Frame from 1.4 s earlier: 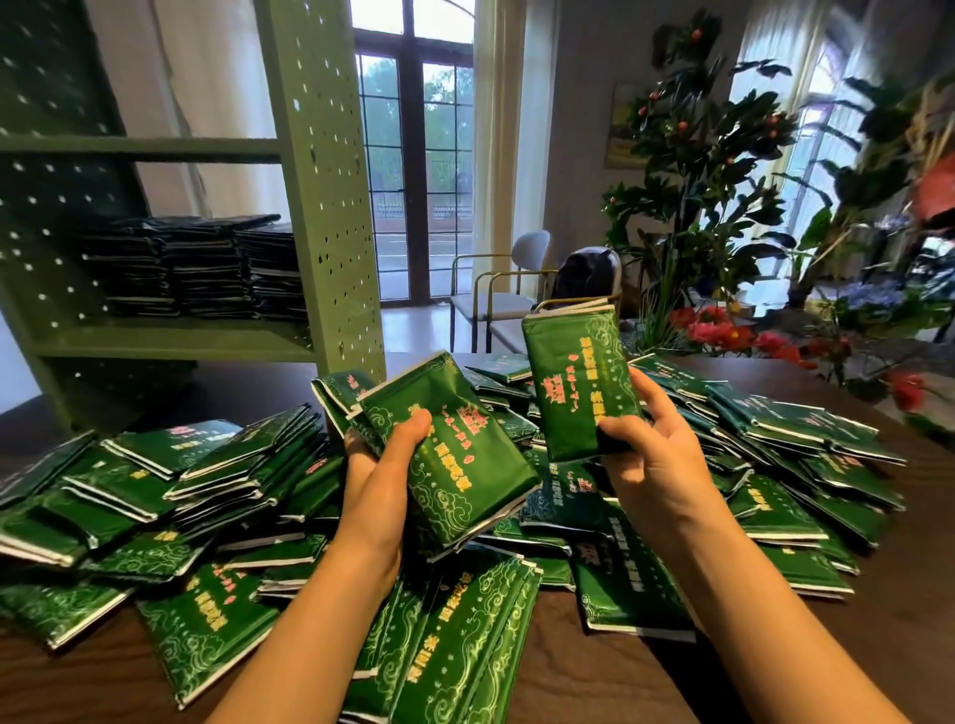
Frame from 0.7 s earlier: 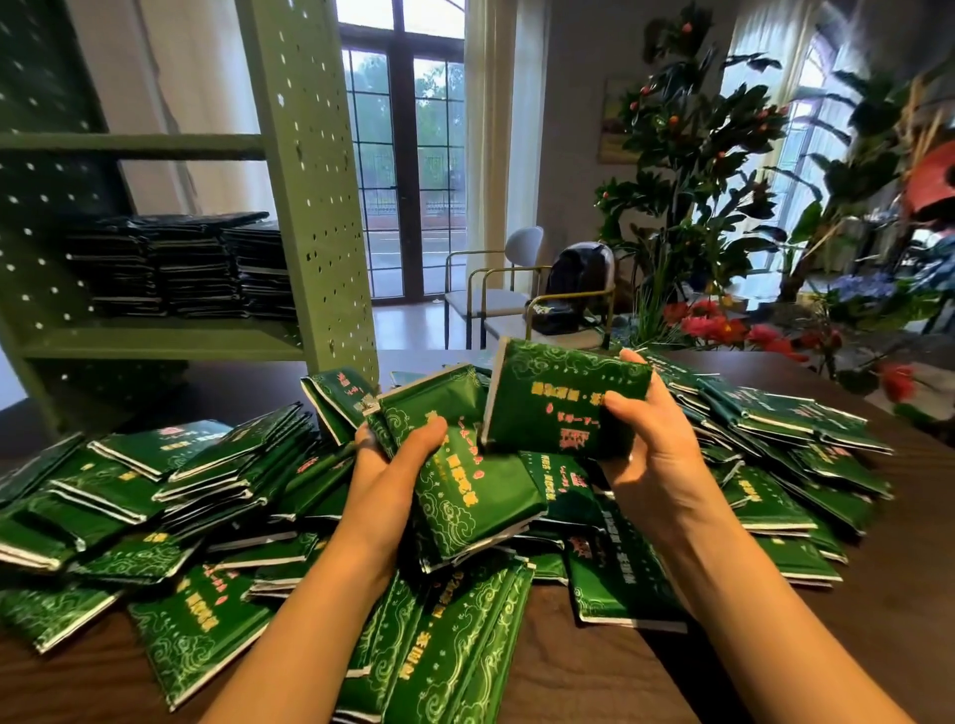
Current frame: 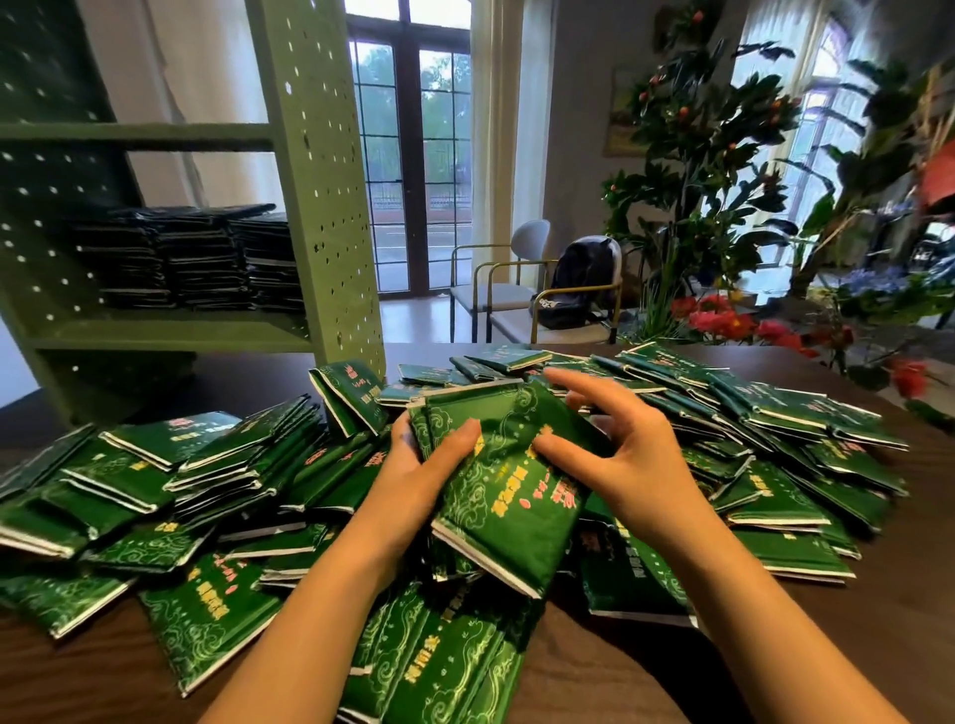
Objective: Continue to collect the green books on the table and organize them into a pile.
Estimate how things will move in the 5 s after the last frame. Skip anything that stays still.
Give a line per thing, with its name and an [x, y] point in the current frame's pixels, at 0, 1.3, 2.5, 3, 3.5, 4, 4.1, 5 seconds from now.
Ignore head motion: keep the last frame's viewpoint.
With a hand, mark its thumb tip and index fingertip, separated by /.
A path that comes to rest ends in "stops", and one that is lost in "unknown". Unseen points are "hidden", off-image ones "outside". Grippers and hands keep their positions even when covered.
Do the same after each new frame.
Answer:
stack of green books: [495, 481] [444, 435] [438, 433] [468, 439] [487, 450] [539, 438] [570, 461] [844, 639]
green book: hidden [556, 479] [563, 363] [468, 409] hidden hidden hidden hidden
left hand: [480, 426]/[450, 415] [416, 401]/[466, 426] [403, 392]/[460, 417] [417, 397]/[491, 423] [470, 434]/[447, 409] [534, 431]/[489, 375] [575, 470]/[535, 385] [900, 686]/[732, 459]
right hand: [532, 438]/[539, 369] [537, 485]/[536, 441] [602, 381]/[585, 359] [496, 465]/[474, 423] [521, 427]/[507, 380] [528, 402]/[512, 375] [581, 401]/[544, 386] [918, 658]/[937, 468]

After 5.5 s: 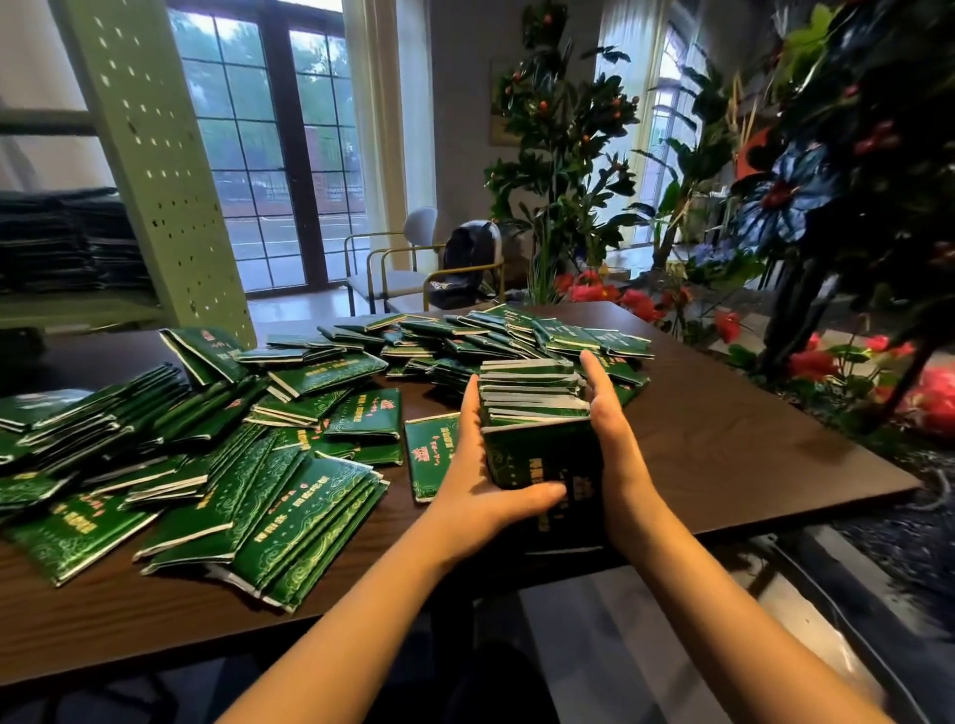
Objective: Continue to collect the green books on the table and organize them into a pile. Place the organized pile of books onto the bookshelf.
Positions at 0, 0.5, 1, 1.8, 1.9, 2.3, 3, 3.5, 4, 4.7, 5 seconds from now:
stack of green books: [540, 448] [538, 432] [537, 418] [162, 335] [101, 332] outside outside outside outside outside outside

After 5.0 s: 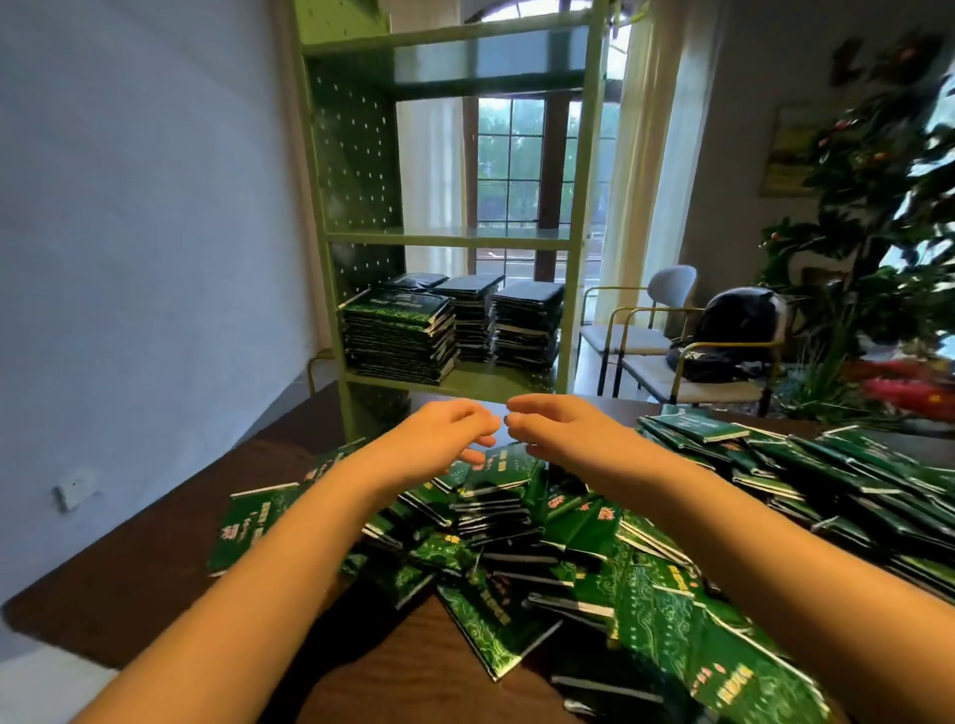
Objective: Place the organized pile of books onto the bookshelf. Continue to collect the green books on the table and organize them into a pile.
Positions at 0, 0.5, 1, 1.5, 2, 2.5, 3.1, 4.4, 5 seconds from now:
stack of green books: [746, 675] [746, 675] outside [773, 691] [785, 530] [724, 495] [686, 512] [690, 512] [754, 582]
green book: hidden hidden hidden hidden hidden hidden [801, 483] [805, 520] [824, 544]
left hand: [495, 411]/[505, 420] [672, 551]/[664, 537] outside/[707, 593] [793, 642]/[718, 555] [752, 511]/[721, 496] [697, 476]/[713, 477] [675, 504]/[679, 479] [667, 490]/[679, 487] [722, 522]/[758, 552]
right hand: [502, 415]/[503, 398] [702, 552]/[676, 529] [780, 652]/[763, 630] [761, 625]/[748, 581] [795, 492]/[787, 463] [759, 525]/[737, 515] [814, 499]/[807, 486] [785, 520]/[776, 529] [937, 483]/[899, 532]

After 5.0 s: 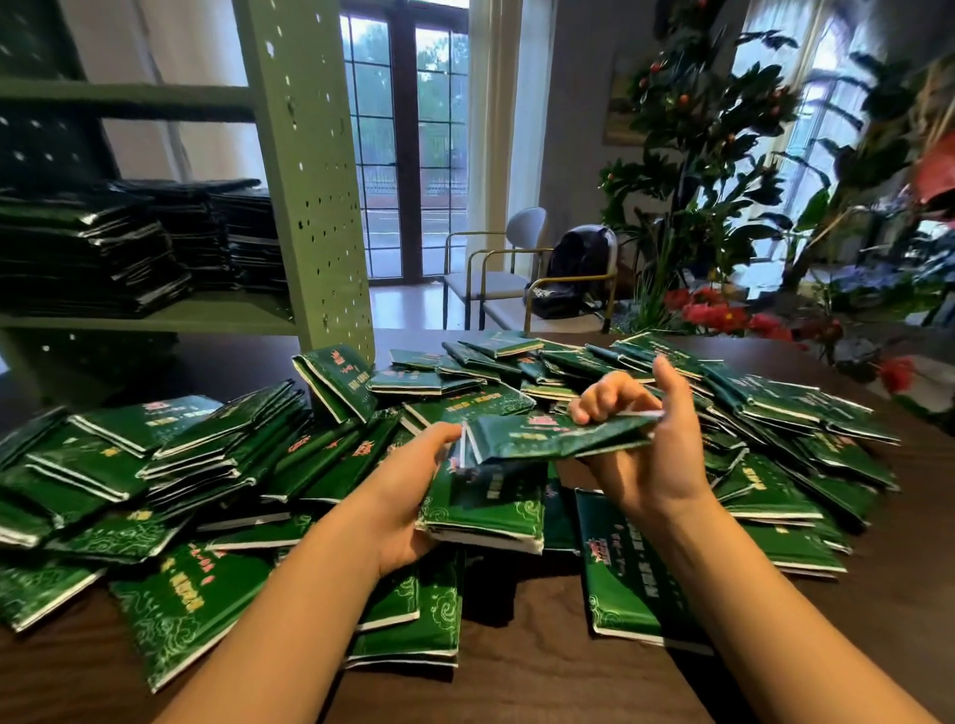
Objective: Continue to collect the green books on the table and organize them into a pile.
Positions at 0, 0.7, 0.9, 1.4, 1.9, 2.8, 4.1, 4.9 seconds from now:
stack of green books: [489, 490] [468, 452] [478, 462] [495, 471] [481, 460] [482, 467] [444, 428] [447, 435]
green book: [560, 434] [508, 420] [523, 416] hidden hidden hidden hidden hidden
green book: [639, 570] [639, 570] [639, 570] [639, 570] [640, 567] [621, 455] hidden hidden
green book: hidden hidden hidden hidden [536, 503] [536, 503] [536, 503] [523, 524]
left hand: [474, 432]/[506, 457] [467, 421]/[461, 409] [450, 424]/[473, 428] [506, 443]/[510, 425] [484, 435]/[489, 429] [489, 442]/[490, 438] [428, 394]/[440, 399] [431, 403]/[445, 408]
right hand: [653, 353]/[618, 408] [539, 405]/[535, 391] [541, 412]/[550, 379] [514, 430]/[514, 383] [590, 522]/[574, 461] [588, 397]/[589, 342] [524, 487]/[539, 417] [512, 491]/[517, 396]

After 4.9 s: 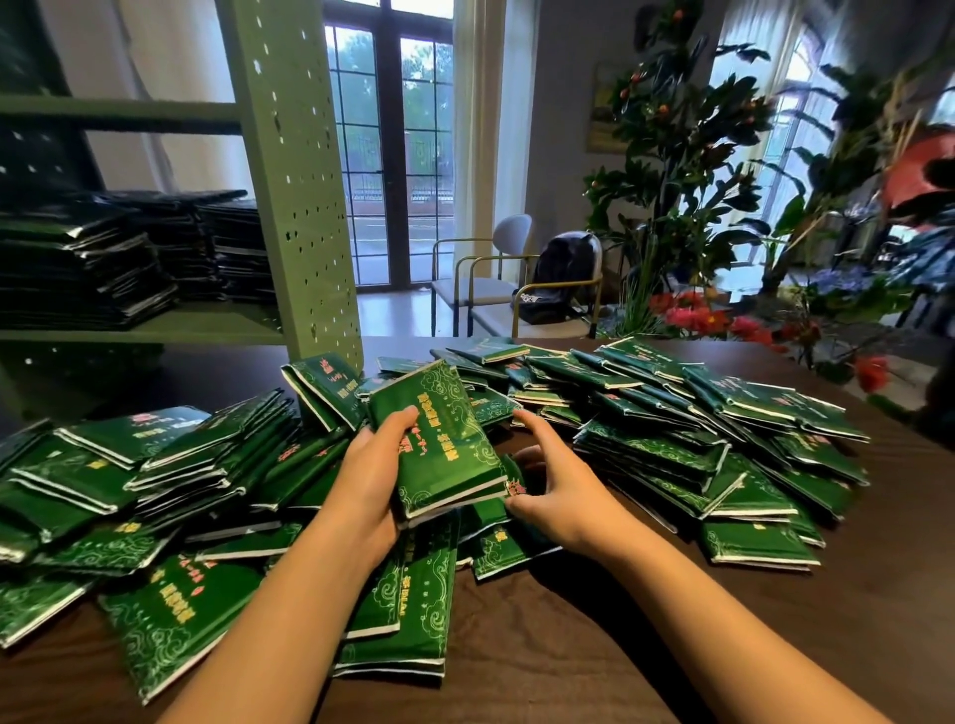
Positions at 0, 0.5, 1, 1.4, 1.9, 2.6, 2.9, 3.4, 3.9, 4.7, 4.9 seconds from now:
stack of green books: [436, 440] [442, 448] [454, 469] [468, 461] [469, 460] [467, 465] [463, 453] [470, 447] [455, 449] [461, 455] [462, 456]
green book: [510, 525] [547, 447] [492, 462] hidden hidden hidden hidden hidden hidden hidden hidden
green book: hidden hidden hidden hidden [640, 414] [523, 391] [475, 418] [490, 428] hidden hidden hidden
left hand: [420, 409]/[433, 414] [426, 414]/[434, 417] [444, 402]/[451, 409] [469, 411]/[433, 402] [459, 414]/[442, 411] [453, 425]/[453, 431] [415, 382]/[457, 409] [463, 407]/[444, 407] [428, 379]/[396, 391] [464, 418]/[453, 405] [465, 418]/[452, 406]
right hand: [501, 495]/[504, 401] [549, 422]/[547, 385] [476, 447]/[470, 399] [516, 422]/[502, 372] [614, 412]/[624, 379] [551, 398]/[544, 386] [461, 480]/[452, 441] [520, 413]/[511, 370] [479, 465]/[484, 381] [601, 441]/[612, 386] [614, 430]/[617, 397]

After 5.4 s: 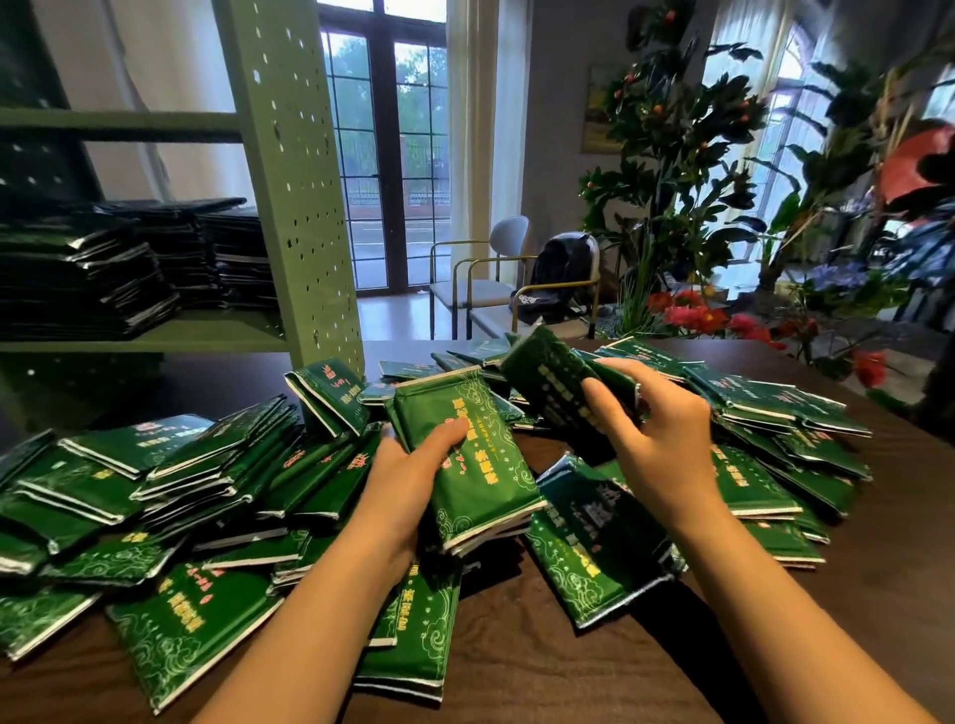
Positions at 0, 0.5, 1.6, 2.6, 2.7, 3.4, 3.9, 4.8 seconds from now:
stack of green books: [466, 460] [479, 471] [463, 445] [470, 442] [471, 443] [482, 461] [495, 465] [453, 449]
green book: [567, 388] [477, 407] [577, 404] [524, 415] [525, 415] [549, 427] hidden hidden
left hand: [470, 423]/[458, 418] [436, 383]/[495, 415] [459, 404]/[435, 423] [474, 398]/[449, 382] [481, 398]/[451, 386] [472, 396]/[448, 409] [471, 395]/[465, 405] [461, 407]/[437, 414]
right hand: [584, 379]/[589, 362] [507, 438]/[492, 404] [581, 407]/[624, 337] [522, 422]/[526, 407] [527, 421]/[541, 400] [554, 416]/[563, 367] [505, 448]/[507, 366] [565, 517]/[564, 446]

